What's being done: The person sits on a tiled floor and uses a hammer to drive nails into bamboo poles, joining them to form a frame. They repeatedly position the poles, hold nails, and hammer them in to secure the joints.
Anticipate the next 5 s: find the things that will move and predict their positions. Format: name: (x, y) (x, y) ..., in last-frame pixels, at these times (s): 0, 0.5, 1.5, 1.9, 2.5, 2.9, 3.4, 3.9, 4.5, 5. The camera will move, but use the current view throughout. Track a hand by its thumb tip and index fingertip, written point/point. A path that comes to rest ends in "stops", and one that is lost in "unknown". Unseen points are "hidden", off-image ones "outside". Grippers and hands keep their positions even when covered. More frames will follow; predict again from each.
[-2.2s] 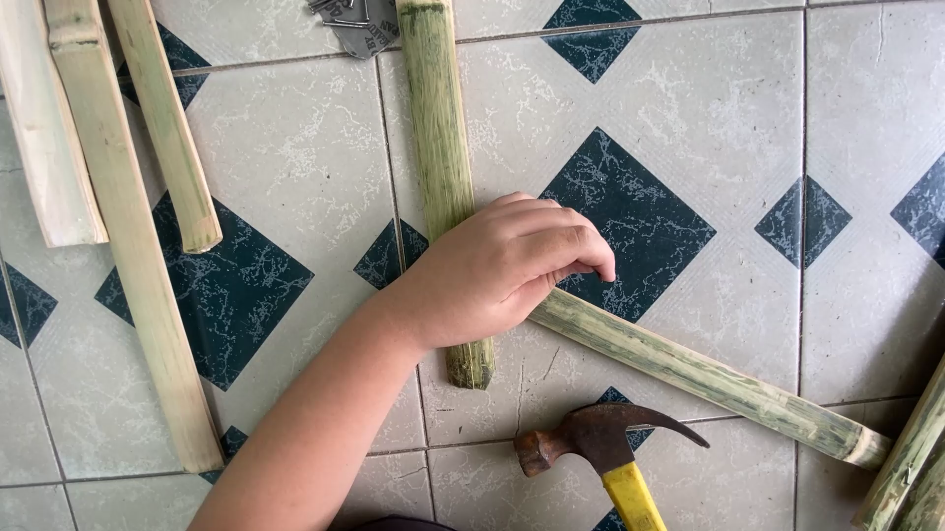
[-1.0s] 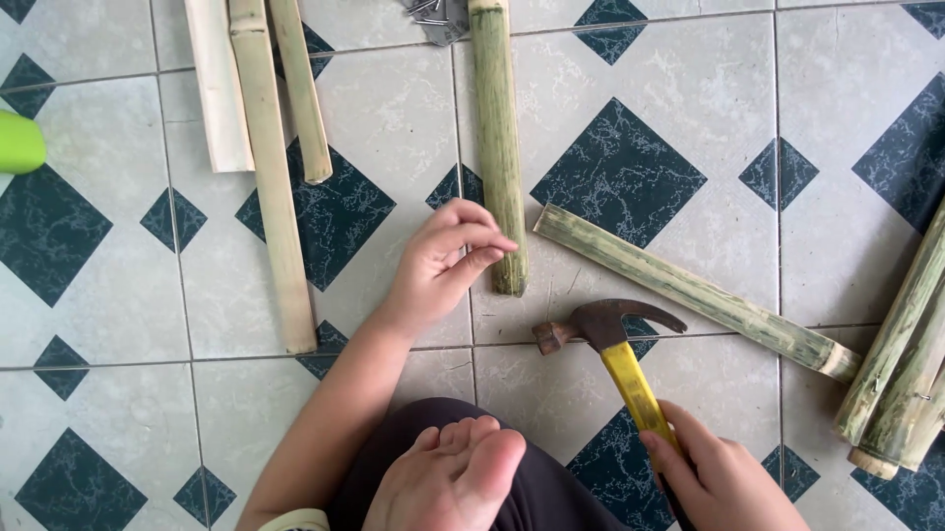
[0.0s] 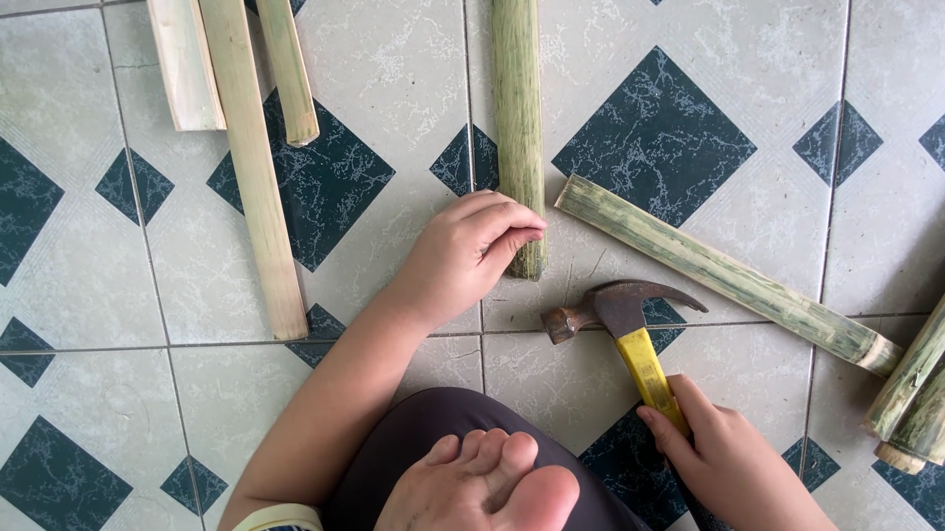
claw hammer with yellow and black handle: (650, 375) (658, 375) (672, 379) (673, 392) (680, 385) (690, 390) (691, 390) (696, 391) (727, 383) (692, 390)
left hand: (532, 235)/(539, 227) (544, 246)/(529, 245) (539, 254)/(537, 247) (535, 250)/(536, 245) (539, 252)/(542, 243) (538, 249)/(538, 246) (534, 252)/(529, 252) (536, 253)/(531, 249) (540, 264)/(539, 230) (534, 160)/(547, 95)
right hand: (647, 418)/(663, 414) (660, 413)/(640, 404) (656, 411)/(671, 399) (653, 412)/(678, 411) (655, 404)/(683, 409) (659, 411)/(686, 402) (655, 410)/(673, 399) (669, 419)/(689, 422) (702, 411)/(709, 438) (666, 416)/(703, 403)

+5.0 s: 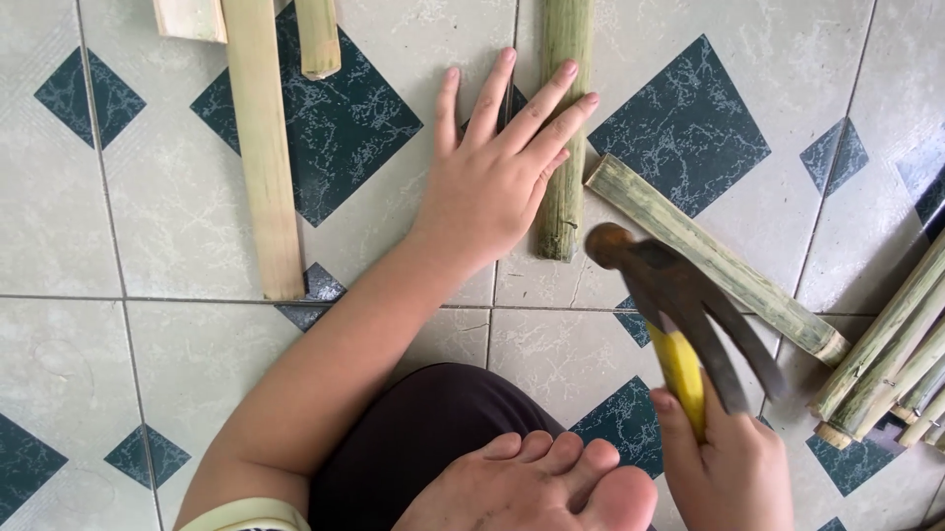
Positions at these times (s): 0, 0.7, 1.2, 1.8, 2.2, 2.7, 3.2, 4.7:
claw hammer with yellow and black handle: (682, 376) (705, 391) (721, 365) (689, 341) (683, 335) (669, 293) (694, 228) (789, 457)
green split bamboo slat: (567, 15) (567, 15) (567, 15) (567, 15) (567, 15) (567, 15) (567, 15) outside
left hand: (571, 153)/(594, 94) (540, 153)/(587, 94) (546, 151)/(590, 91) (541, 146)/(584, 79) (586, 166)/(574, 139) (465, 187)/(455, 234) (339, 306)/(330, 317) (631, 267)/(603, 214)
right hand: (662, 399)/(689, 388) (684, 405)/(718, 389) (691, 388)/(683, 391) (671, 365)/(682, 388) (657, 347)/(677, 396) (661, 324)/(653, 311) (681, 257)/(676, 272) (824, 412)/(790, 380)

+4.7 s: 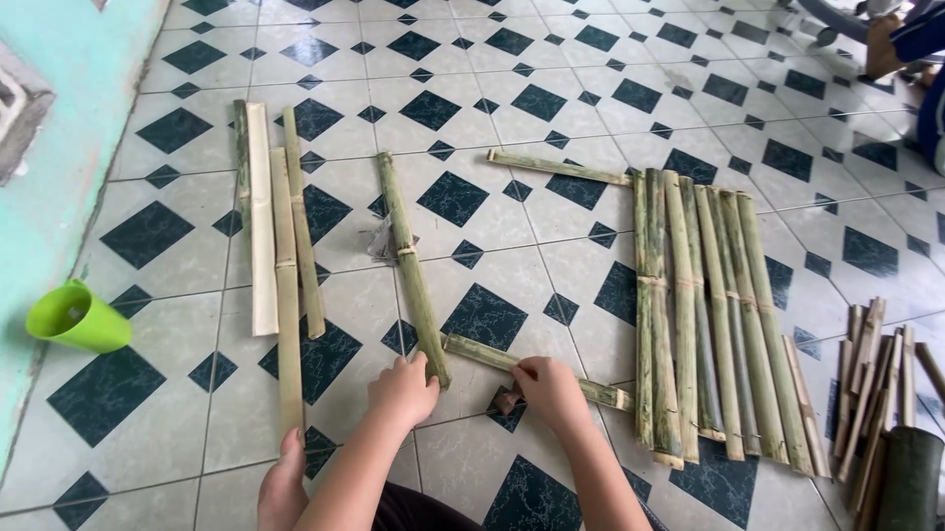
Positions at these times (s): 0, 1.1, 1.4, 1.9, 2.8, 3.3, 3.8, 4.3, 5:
claw hammer with yellow and black handle: (549, 413) (543, 403) (550, 401) (564, 403) (542, 375) (602, 428) (603, 396) (583, 349) (581, 345)
green split bamboo slat: (409, 268) (407, 248) (455, 261) (470, 263) (470, 259) (457, 254) (464, 253) (464, 256) (487, 287)
nailed bamboo frame with two legs: (694, 307) (694, 307) (694, 307) (694, 307) (694, 307) (694, 307) (659, 263) (658, 243) (674, 253)
left hand: (435, 379)/(421, 372) (420, 344)/(412, 342) (439, 348)/(427, 356) (465, 357)/(457, 372) (471, 340)/(468, 358) (465, 332)/(465, 350) (474, 334)/(469, 347) (472, 338)/(462, 346) (507, 390)/(482, 375)
right hand: (518, 375)/(512, 377) (517, 393)/(514, 398) (514, 405)/(512, 408) (533, 427)/(531, 434) (531, 394)/(527, 403) (600, 440)/(595, 443) (595, 399)/(594, 405) (570, 355)/(572, 355) (568, 345)/(566, 346)

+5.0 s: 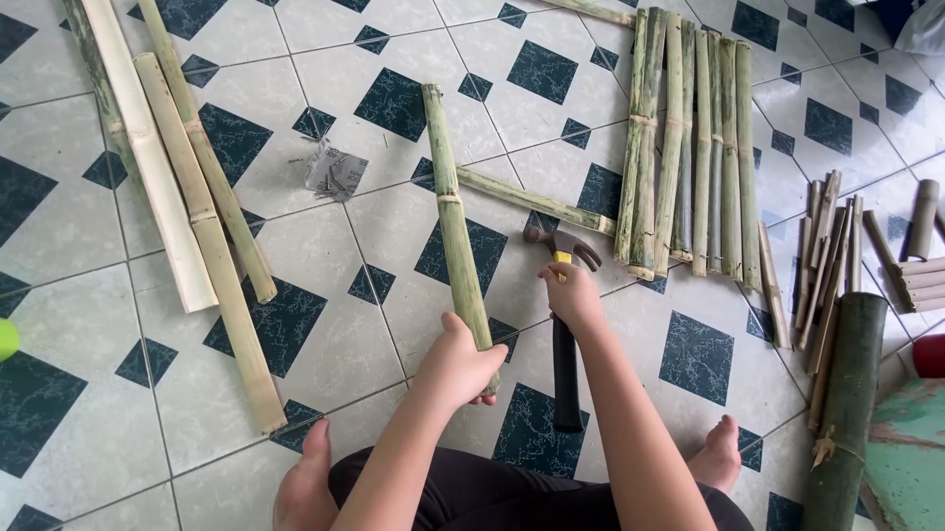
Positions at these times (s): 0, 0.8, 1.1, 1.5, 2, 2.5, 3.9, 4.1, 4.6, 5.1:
claw hammer with yellow and black handle: (563, 271) (558, 305) stops
green split bamboo slat: (453, 224) (466, 279) (453, 268) (438, 272) (444, 275) (442, 273) (444, 254) stops
left hand: (493, 349)/(461, 330) (494, 382)/(520, 382) (519, 385)/(511, 374) (473, 348)/(452, 341) (461, 330)/(445, 322) (462, 326)/(445, 314) (497, 347)/(476, 302) (493, 339)/(474, 296) (479, 330)/(475, 314) (518, 359)/(524, 342)
right hand: (549, 273)/(546, 272) (528, 347)/(516, 368) (504, 323)/(494, 336) (486, 339)/(482, 359) (490, 353)/(504, 360) (487, 356)/(493, 359) (527, 339)/(512, 341) (552, 375)/(535, 374) (520, 365)/(514, 358) (521, 349)/(524, 345)

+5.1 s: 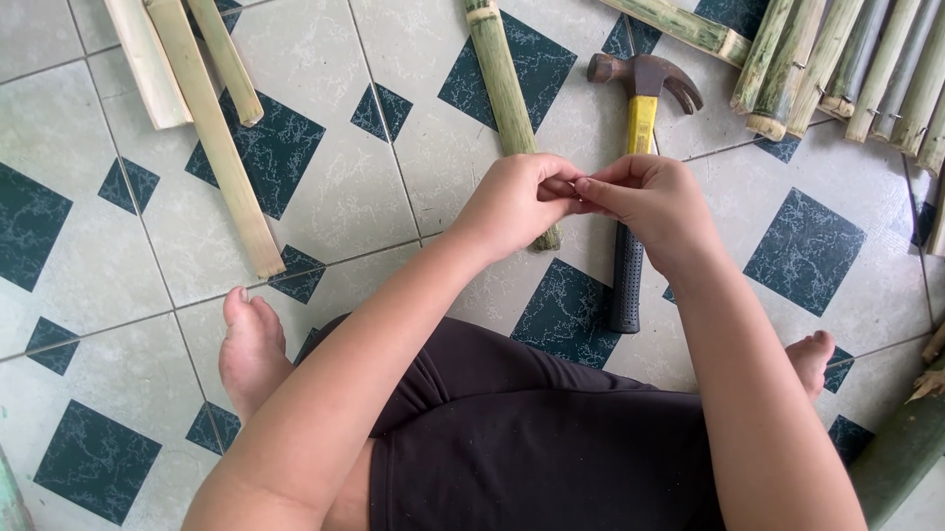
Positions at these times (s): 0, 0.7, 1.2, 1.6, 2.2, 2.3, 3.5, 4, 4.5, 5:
claw hammer with yellow and black handle: (639, 136) (639, 136) (639, 136) (639, 136) (639, 136) (646, 150) (670, 120) (667, 129) (660, 134) (655, 137)
small metal nail: (571, 186) (560, 197) (556, 216) (556, 219) (553, 222) (553, 224) hidden hidden (555, 216) (553, 217)
left hand: (573, 205)/(585, 185) (558, 207)/(559, 198) (554, 220)/(557, 215) (555, 221)/(555, 218) (557, 219)/(550, 222) stops
right hand: (579, 193)/(585, 188) (625, 237)/(644, 212) (620, 241)/(642, 214) (617, 240)/(642, 214) (593, 223)/(646, 210) (598, 227)/(648, 210) (634, 180)/(652, 166) (633, 196)/(646, 191) (629, 208)/(642, 195) (624, 212)/(637, 200)

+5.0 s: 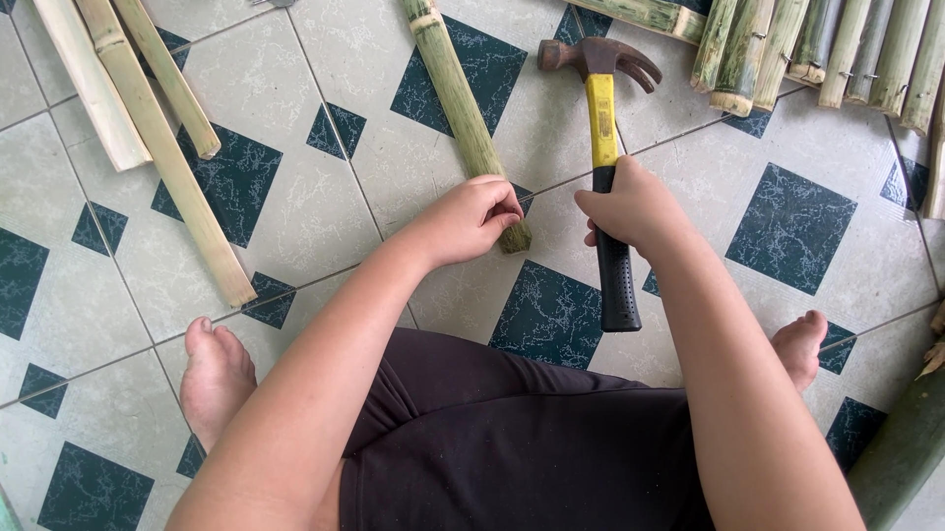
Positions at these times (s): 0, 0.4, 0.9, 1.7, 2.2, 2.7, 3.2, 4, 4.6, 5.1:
claw hammer with yellow and black handle: (602, 125) (602, 127) (598, 130) (599, 131) (607, 135) (600, 138) (598, 137) (598, 139) (594, 114) (742, 126)
right hand: (591, 203)/(607, 188) (588, 206)/(605, 192) (584, 206)/(602, 195) (586, 209)/(602, 193) (616, 208)/(631, 186) (595, 213)/(624, 190) (592, 213)/(625, 190) (589, 214)/(625, 193) (592, 178)/(600, 181) (708, 237)/(737, 181)

